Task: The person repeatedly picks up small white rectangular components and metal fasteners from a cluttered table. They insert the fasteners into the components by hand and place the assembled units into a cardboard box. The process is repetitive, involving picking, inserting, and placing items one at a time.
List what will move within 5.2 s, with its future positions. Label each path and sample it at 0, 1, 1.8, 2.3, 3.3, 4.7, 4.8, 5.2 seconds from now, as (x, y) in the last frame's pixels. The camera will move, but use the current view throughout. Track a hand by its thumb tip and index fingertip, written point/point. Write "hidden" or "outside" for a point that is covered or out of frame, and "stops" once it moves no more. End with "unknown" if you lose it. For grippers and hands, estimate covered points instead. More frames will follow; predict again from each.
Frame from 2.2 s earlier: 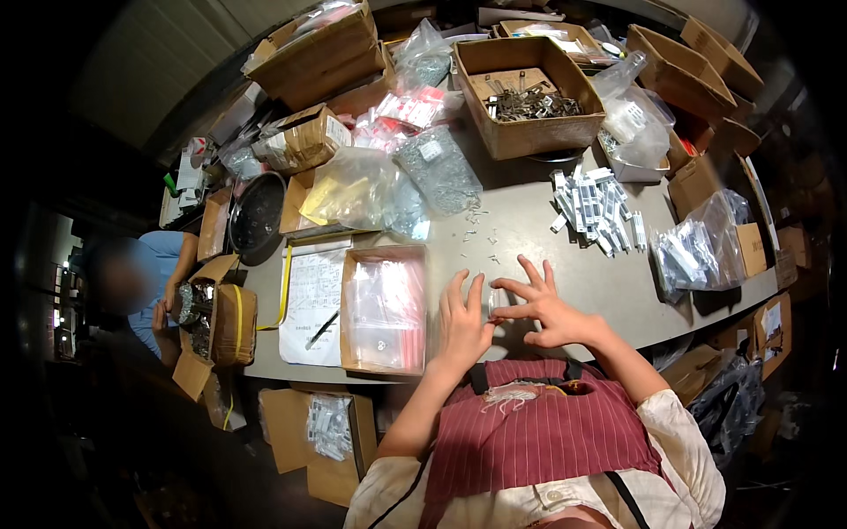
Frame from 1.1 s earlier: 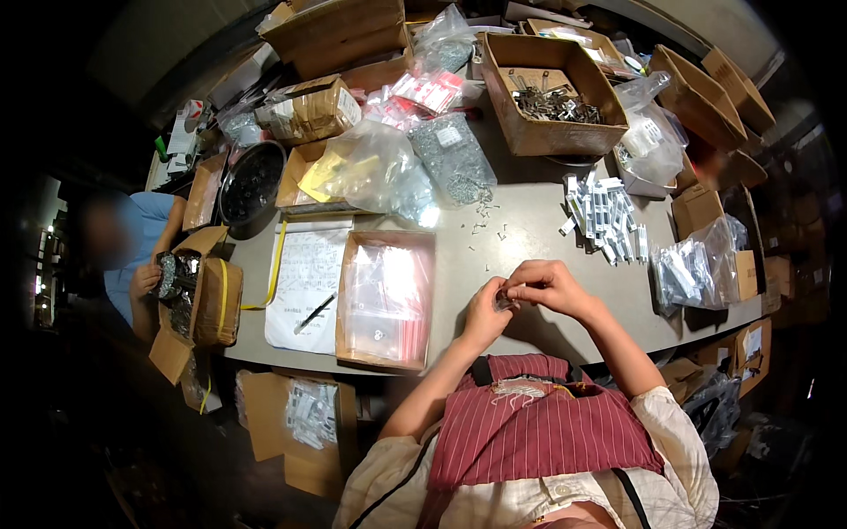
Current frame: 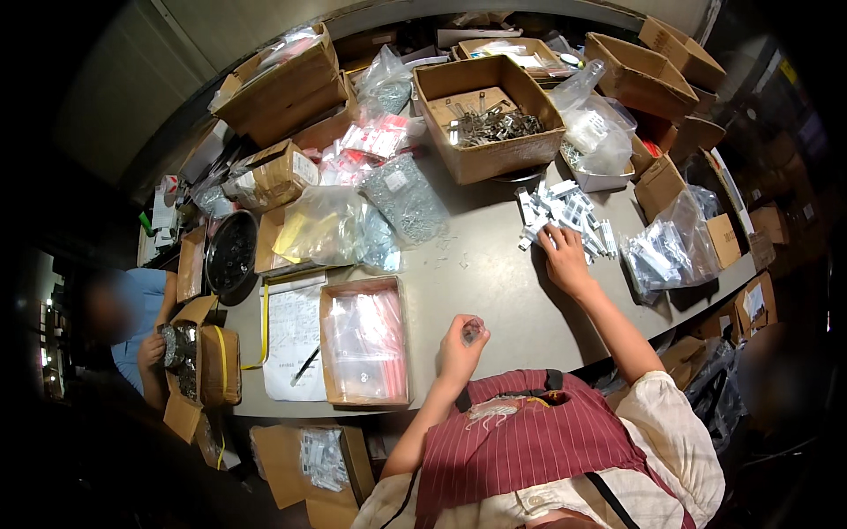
small clear zip bag: (471, 332) (491, 320) (499, 337) (499, 349) (509, 352) (504, 338) stops
pair of white rectangular components: hidden (540, 292) (530, 332) (532, 338) (536, 356) hidden hidden (551, 335)
left hand: (486, 330)/(477, 324) (507, 320)/(498, 316) (519, 334)/(509, 335) (524, 344)/(512, 346) (530, 357)/(521, 350) (518, 339)/(514, 330) (523, 342)/(519, 330) (524, 345)/(519, 331)
right hand: (551, 254)/(542, 233) (539, 309)/(548, 290) (538, 316)/(533, 321) (539, 321)/(537, 320) (543, 348)/(538, 341) (562, 348)/(565, 345) (562, 349)/(565, 345) (553, 329)/(552, 321)

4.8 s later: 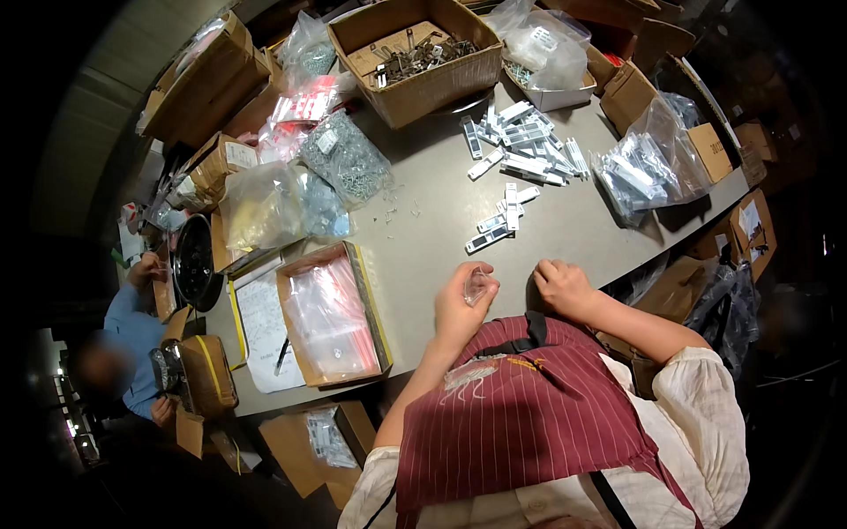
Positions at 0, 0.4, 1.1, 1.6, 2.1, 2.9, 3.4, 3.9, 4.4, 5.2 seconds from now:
small clear zip bag: (476, 286) (476, 280) (483, 319) (474, 315) (467, 250) (385, 345) (313, 449) hidden hidden hidden
small clear zip bag: hidden hidden hidden hidden hidden hidden hidden (344, 327) (420, 342) (428, 287)
pair of white rectangular components: hidden (527, 273) (488, 281) (472, 316) (470, 252) (387, 345) (315, 448) hidden hidden hidden
left hand: (494, 286)/(487, 273) (495, 289)/(488, 274) (511, 312)/(509, 304) (482, 283)/(491, 265) (449, 254)/(448, 228) (361, 333)/(355, 328) (307, 450)/(306, 448) (349, 366)/(318, 354) (399, 320)/(397, 322) (426, 280)/(415, 263)
right hand: (543, 285)/(546, 281) (527, 265)/(525, 257) (495, 262)/(492, 249) (473, 274)/(463, 267) (474, 242)/(471, 235) (400, 327)/(395, 317) (341, 324)/(340, 309) (329, 307)/(343, 320) (436, 339)/(416, 321) (463, 295)/(424, 284)

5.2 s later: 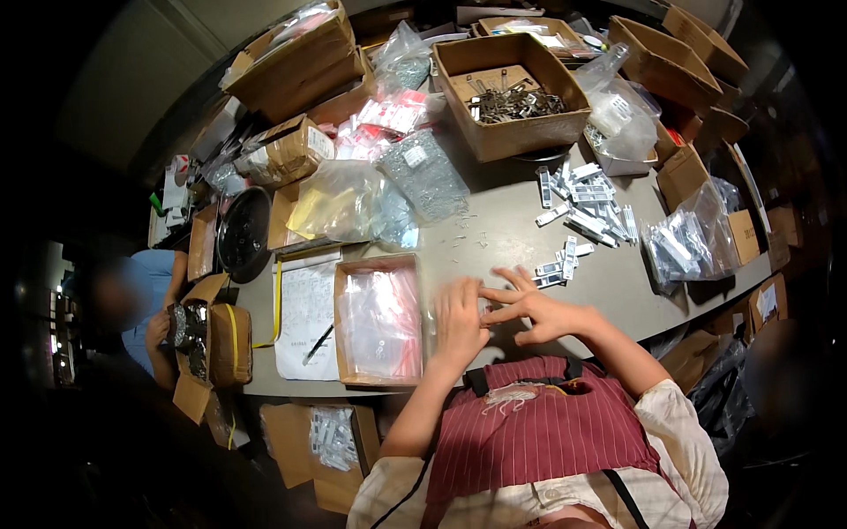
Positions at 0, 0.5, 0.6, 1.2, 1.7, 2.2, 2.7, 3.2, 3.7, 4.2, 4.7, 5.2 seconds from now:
small clear zip bag: (484, 315) (477, 321) (478, 321) (497, 302) (483, 306) (483, 310) (507, 316) (531, 318) (524, 320) (519, 325) (502, 314) (521, 320)
pair of white rectangular components: (549, 278) (549, 278) (549, 278) (549, 278) (549, 278) (549, 278) (540, 299) (548, 297) (546, 300) (546, 302) (547, 302) (548, 318)
pair of white rectangular components: hidden hidden hidden hidden hidden hidden hidden hidden hidden (576, 270) (571, 255) (565, 240)
pinch of small screws: (461, 238) (455, 252) (451, 263) (500, 286) (481, 308) (484, 311) hidden hidden hidden hidden hidden hidden
left hand: (482, 308)/(477, 290) (482, 323)/(474, 309) (483, 323)/(476, 310) (503, 305)/(498, 292) (497, 304)/(490, 294) (497, 308)/(488, 297) (517, 317)/(510, 300) (535, 310)/(532, 293) (529, 312)/(532, 298) (524, 320)/(522, 308) (534, 313)/(543, 292) (523, 321)/(536, 304)
right hand: (515, 328)/(483, 311) (456, 270)/(459, 256) (457, 276)/(458, 267) (508, 286)/(506, 284) (508, 285)/(521, 273) (541, 262)/(552, 255) (555, 312)/(549, 294) (553, 308)/(553, 281) (561, 297)/(547, 269) (558, 295)/(563, 281) (559, 290)/(549, 280) (563, 274)/(561, 255)

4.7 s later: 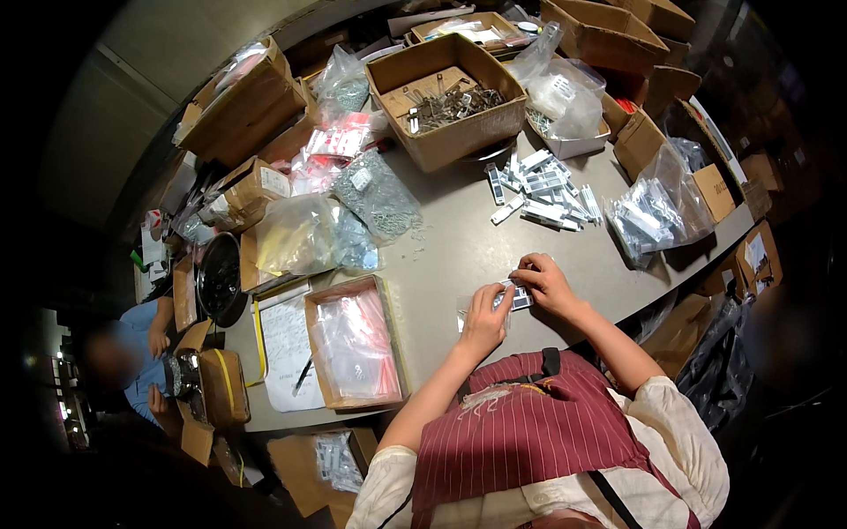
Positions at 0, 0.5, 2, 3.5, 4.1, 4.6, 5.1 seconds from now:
small clear zip bag: (474, 317) (493, 321) (457, 327) (468, 321) (462, 310) (391, 379) (319, 473)
pair of white rectangular components: (515, 299) (517, 318) (499, 303) (467, 314) (458, 306) (394, 376) (322, 471)
pair of white rectangular components: (534, 248) (524, 234) stops
left hand: (506, 311)/(511, 289) (496, 321)/(506, 302) (469, 326)/(467, 314) (480, 316)/(484, 291) (410, 292)/(416, 288) (371, 369)/(368, 365) (318, 468)/(318, 465)
right hand: (528, 284)/(516, 276) (529, 268)/(523, 250) (515, 315)/(514, 303) (494, 318)/(480, 307) (458, 294)/(462, 280) (387, 372)/(385, 359) (355, 339)/(361, 318)

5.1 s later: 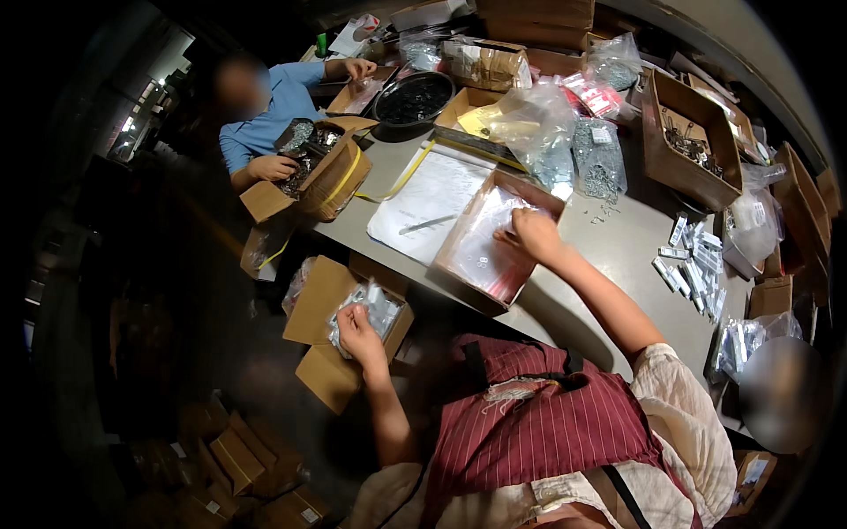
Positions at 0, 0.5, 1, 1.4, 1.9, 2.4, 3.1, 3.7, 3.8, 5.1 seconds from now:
small clear zip bag: hidden (513, 230) (597, 292) (606, 319) (589, 309) (579, 278) (582, 291) (610, 290) (611, 291) (598, 295)
pinch of small screws: hidden hidden (600, 219) (600, 219) (600, 219) (600, 219) (624, 264) (622, 280) (620, 282) (602, 293)
left hand: (360, 306)/(360, 304) (462, 252)/(453, 228) (585, 299)/(591, 260) (606, 304)/(605, 300) (601, 303)/(595, 293) (578, 286)/(580, 273) (585, 295)/(588, 282) (610, 295)/(615, 283) (611, 296)/(616, 285) (604, 300)/(607, 284)
right hand: (501, 235)/(518, 225) (529, 226)/(532, 228) (615, 283)/(623, 259) (623, 309)/(628, 289) (622, 316)/(626, 292) (599, 277)/(593, 258) (623, 280)/(621, 272) (628, 282)/(626, 274) (630, 280)/(629, 273) (626, 290)/(623, 285)

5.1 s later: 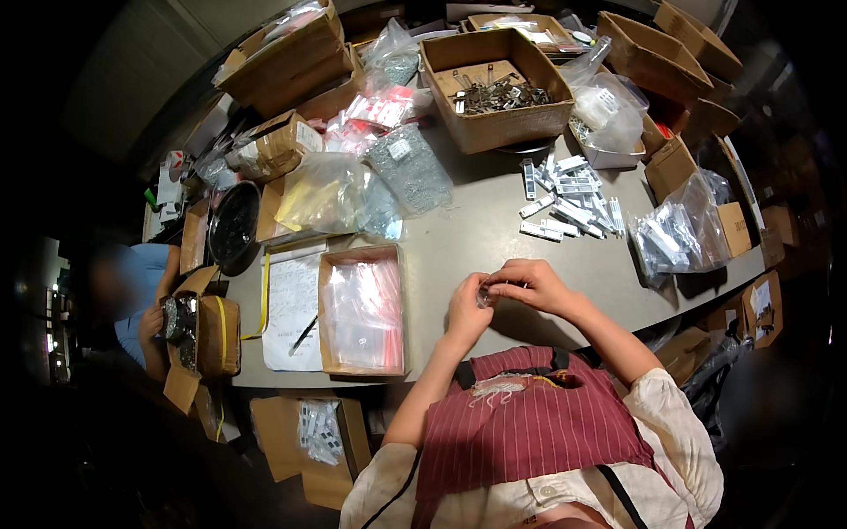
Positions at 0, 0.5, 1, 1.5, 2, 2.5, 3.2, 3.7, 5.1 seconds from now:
small clear zip bag: (486, 296) (495, 292) (506, 295) (502, 291) (500, 303) (500, 301) (497, 266) (471, 297) (354, 395)
pair of white rectangular components: (548, 230) (515, 278) (540, 276) (514, 285) (522, 303) (502, 299) (498, 268) (471, 303) (353, 401)
pinch of small screws: (484, 298) hidden hidden hidden hidden hidden (515, 308) (476, 332) hidden
left hand: (494, 297)/(487, 282) (502, 288)/(490, 273) (508, 293)/(502, 281) (512, 292)/(501, 280) (499, 304)/(502, 290) (519, 307)/(520, 293) (467, 220)/(472, 224) (453, 259)/(453, 266) (331, 382)/(332, 384)
right hand: (505, 281)/(500, 276) (523, 292)/(534, 267) (556, 285)/(552, 274) (524, 308)/(531, 292) (533, 319)/(531, 297) (520, 306)/(514, 292) (510, 221)/(514, 224) (465, 267)/(471, 261) (340, 378)/(338, 374)

